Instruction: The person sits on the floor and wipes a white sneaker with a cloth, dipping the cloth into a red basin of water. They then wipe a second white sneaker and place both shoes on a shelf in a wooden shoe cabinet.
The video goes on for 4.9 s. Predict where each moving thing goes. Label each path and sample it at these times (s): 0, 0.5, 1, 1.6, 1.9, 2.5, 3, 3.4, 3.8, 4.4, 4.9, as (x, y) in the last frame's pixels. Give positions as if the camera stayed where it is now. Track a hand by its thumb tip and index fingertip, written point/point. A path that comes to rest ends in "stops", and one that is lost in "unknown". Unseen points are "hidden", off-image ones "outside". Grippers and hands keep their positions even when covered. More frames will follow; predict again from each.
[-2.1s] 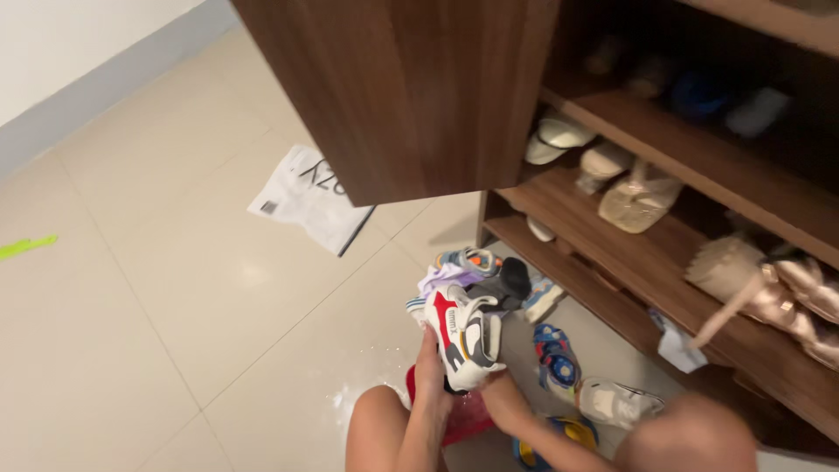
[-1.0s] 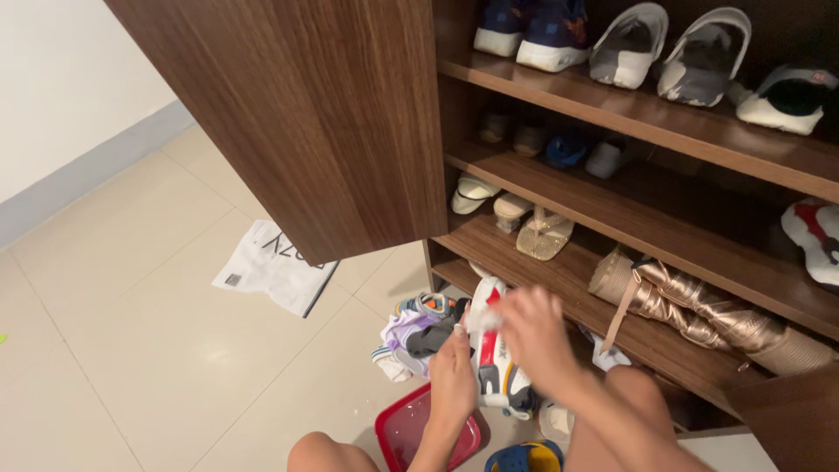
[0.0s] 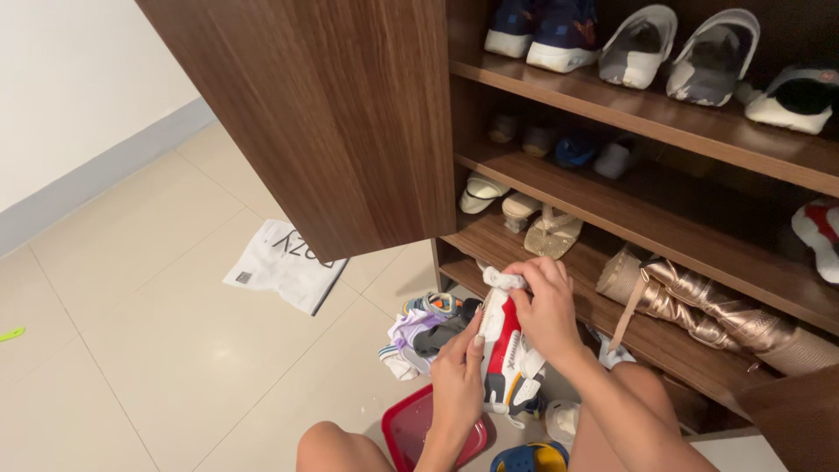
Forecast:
white sneaker with red and gray accents: (509, 351) (511, 362) (506, 360) (502, 366) (501, 356) (499, 365) (501, 376) (508, 373) (509, 366) (449, 327) (455, 321)
white wiping cloth: (501, 278) (504, 292) (511, 285) (482, 333) (524, 264) (495, 310) (516, 299) (543, 276) (541, 288) hidden hidden
left hand: (477, 335)/(478, 314) (471, 334)/(477, 317) (462, 339)/(471, 325) (463, 341)/(472, 332) (459, 340)/(470, 322) (459, 339)/(467, 325) (469, 348)/(482, 333) (468, 346)/(489, 338) (466, 341)/(486, 336) (437, 327)/(456, 311) (432, 313)/(460, 303)
right hand: (513, 293)/(507, 278) (516, 309)/(508, 292) (516, 299)/(514, 286) (499, 334)/(481, 325) (534, 281)/(516, 268) (515, 317)/(486, 307) (510, 310)/(503, 296) (537, 279)/(521, 273) (524, 289)/(514, 289) (472, 366)/(465, 328) (500, 342)/(492, 313)

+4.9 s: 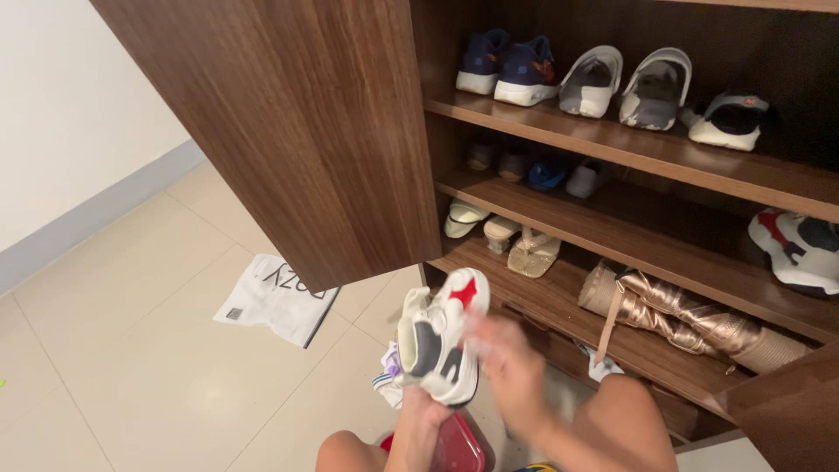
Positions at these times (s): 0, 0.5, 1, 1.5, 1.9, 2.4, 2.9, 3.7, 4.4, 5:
white sneaker with red and gray accents: (442, 337) (441, 334) (441, 334) (433, 333) (436, 329) (435, 333) (448, 316) (477, 359) (500, 379) (452, 336)
white wiping cloth: hidden (455, 350) (468, 344) (487, 338) (473, 366) (480, 360) (462, 375) (459, 339) (487, 295) (500, 345)
left hand: (420, 331)/(445, 320) (422, 325)/(455, 316) (408, 337)/(433, 322) (401, 344)/(418, 323) (405, 341)/(432, 321) (407, 344)/(433, 324) (407, 329)/(427, 304) (439, 340)/(453, 333) (468, 358)/(482, 352) (431, 333)/(462, 328)
right hand: (483, 352)/(473, 325) (482, 361)/(467, 346) (486, 358)/(477, 343) (485, 351)/(488, 335) (467, 373)/(466, 361) (479, 366)/(474, 352) (478, 376)/(458, 364) (478, 334)/(460, 326) (493, 301)/(491, 291) (504, 345)/(508, 336)

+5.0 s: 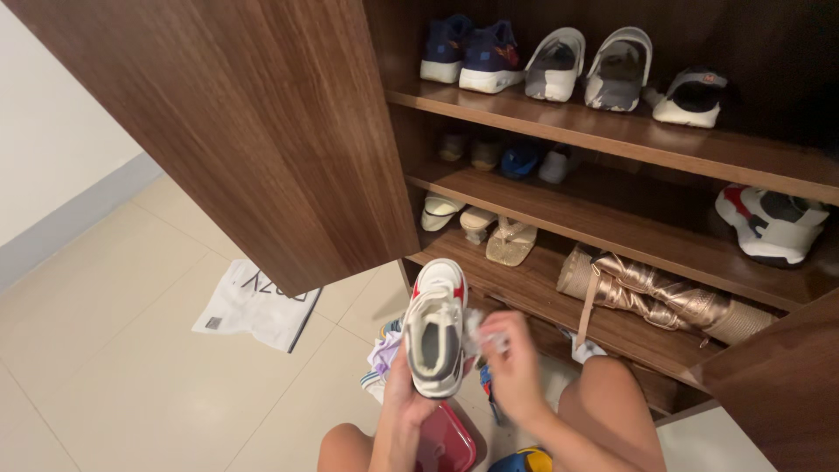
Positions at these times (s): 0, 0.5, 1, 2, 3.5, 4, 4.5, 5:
white sneaker with red and gray accents: (435, 328) (430, 336) (518, 276) (699, 222) (673, 216) stops
white wiping cloth: (481, 334) (470, 328) (562, 306) (684, 324) (509, 366) (523, 371) (535, 377) (538, 372)
left hand: (412, 328)/(444, 320) (409, 338)/(440, 327) (489, 266)/(518, 266) (706, 236)/(665, 199) (431, 393)/(423, 384) (507, 419)/(502, 407) (562, 444)/(563, 429) (563, 444)/(565, 432)
right hand: (486, 334)/(488, 325) (494, 329)/(487, 325) (551, 320)/(567, 291) (682, 320)/(689, 299) (508, 360)/(507, 346) (521, 362)/(521, 349) (534, 369)/(532, 356) (534, 364)/(534, 352)

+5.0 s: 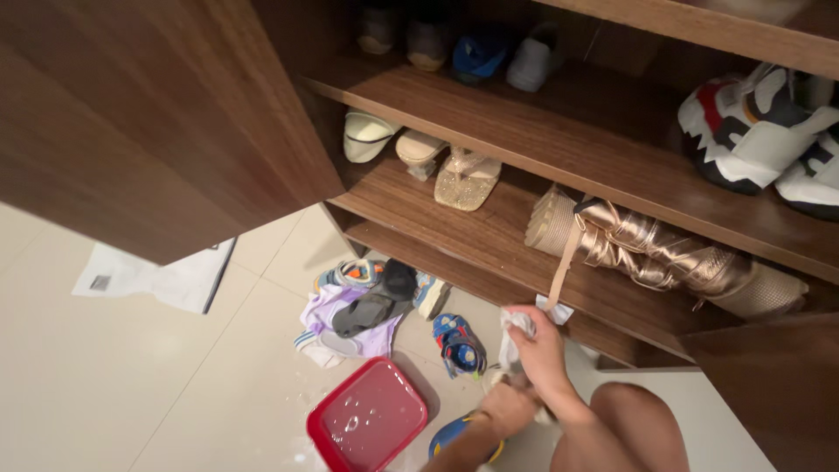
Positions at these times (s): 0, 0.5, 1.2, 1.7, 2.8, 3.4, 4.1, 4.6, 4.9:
white wiping cloth: (514, 337) (483, 361) (443, 315) (421, 277) (368, 340) (385, 295) (409, 321) (421, 317) (402, 334)
cream-white sneaker with orange sole: (516, 391) (440, 399) (384, 395) (286, 427) outside outside outside outside outside
left hand: (538, 403)/(540, 389) (433, 337)/(407, 335) (356, 319)/(340, 335) (355, 359)/(309, 342) (335, 380)/(292, 374) (354, 383)/(305, 375) (367, 388)/(318, 372) (340, 380)/(332, 365) (359, 362)/(358, 333)
right hand: (509, 328)/(509, 312) (479, 350)/(476, 335) (452, 306)/(442, 298) (413, 292)/(416, 257) (364, 316)/(364, 299) (380, 299)/(382, 277) (402, 302)/(394, 283) (423, 300)/(421, 291) (412, 316)/(408, 305)

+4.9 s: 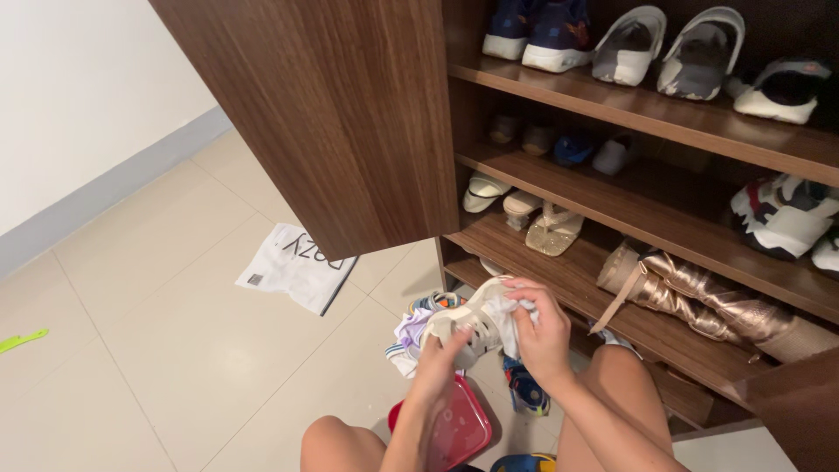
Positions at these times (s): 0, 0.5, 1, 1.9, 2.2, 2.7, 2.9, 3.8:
white wiping cloth: (507, 316) (530, 304) (508, 305) (498, 316) (551, 280) (505, 323) (505, 312) (482, 324)
cream-white sneaker with orange sole: (469, 328) (477, 318) (471, 322) (465, 331) (468, 334) (467, 338) (459, 337) (445, 337)
left hand: (472, 333)/(469, 319) (466, 325)/(472, 310) (480, 327)/(487, 322) (477, 344)/(484, 337) (474, 348)/(483, 339) (481, 348)/(487, 334) (481, 345)/(491, 335) (472, 344)/(476, 331)
right hand: (515, 306)/(515, 296) (535, 285)/(536, 277) (506, 300)/(506, 295) (502, 304)/(508, 301) (566, 256)/(569, 252) (509, 318)/(506, 305) (510, 297)/(510, 288) (501, 314)/(496, 304)

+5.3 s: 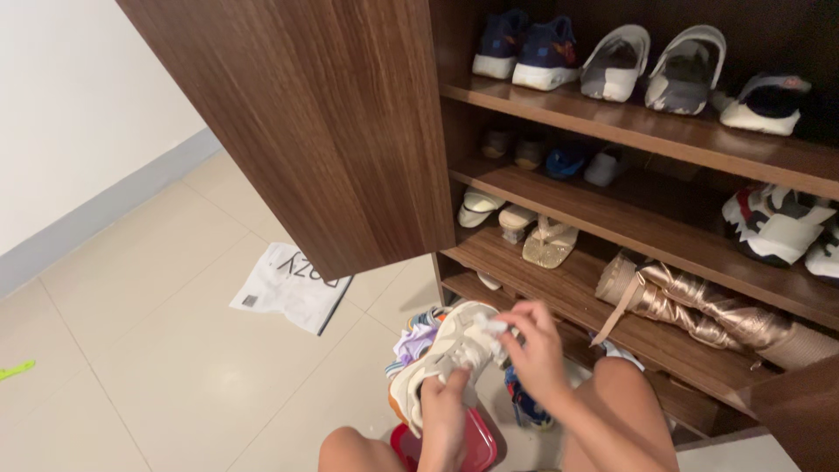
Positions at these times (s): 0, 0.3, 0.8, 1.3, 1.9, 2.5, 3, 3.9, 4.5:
white wiping cloth: (490, 329) (499, 333) (483, 343) (521, 299) (453, 354) (499, 315) (451, 383) (476, 321) (451, 405)
cream-white sneaker with orange sole: (443, 359) (449, 359) (454, 357) (454, 349) (451, 342) (443, 350) (429, 352) (426, 356) (439, 346)
left hand: (463, 367)/(470, 356) (466, 366)/(472, 359) (476, 364)/(481, 352) (486, 370)/(484, 352) (491, 395)/(493, 374) (477, 388)/(476, 367) (469, 394)/(472, 372) (458, 394)/(462, 382) (476, 392)/(476, 373)
right hand: (500, 340)/(493, 324) (508, 337)/(496, 322) (509, 335)/(491, 321) (531, 308)/(517, 294) (481, 363)/(462, 356) (496, 323)/(493, 316) (470, 360)/(468, 354) (471, 331)/(469, 328) (472, 381)/(469, 375)

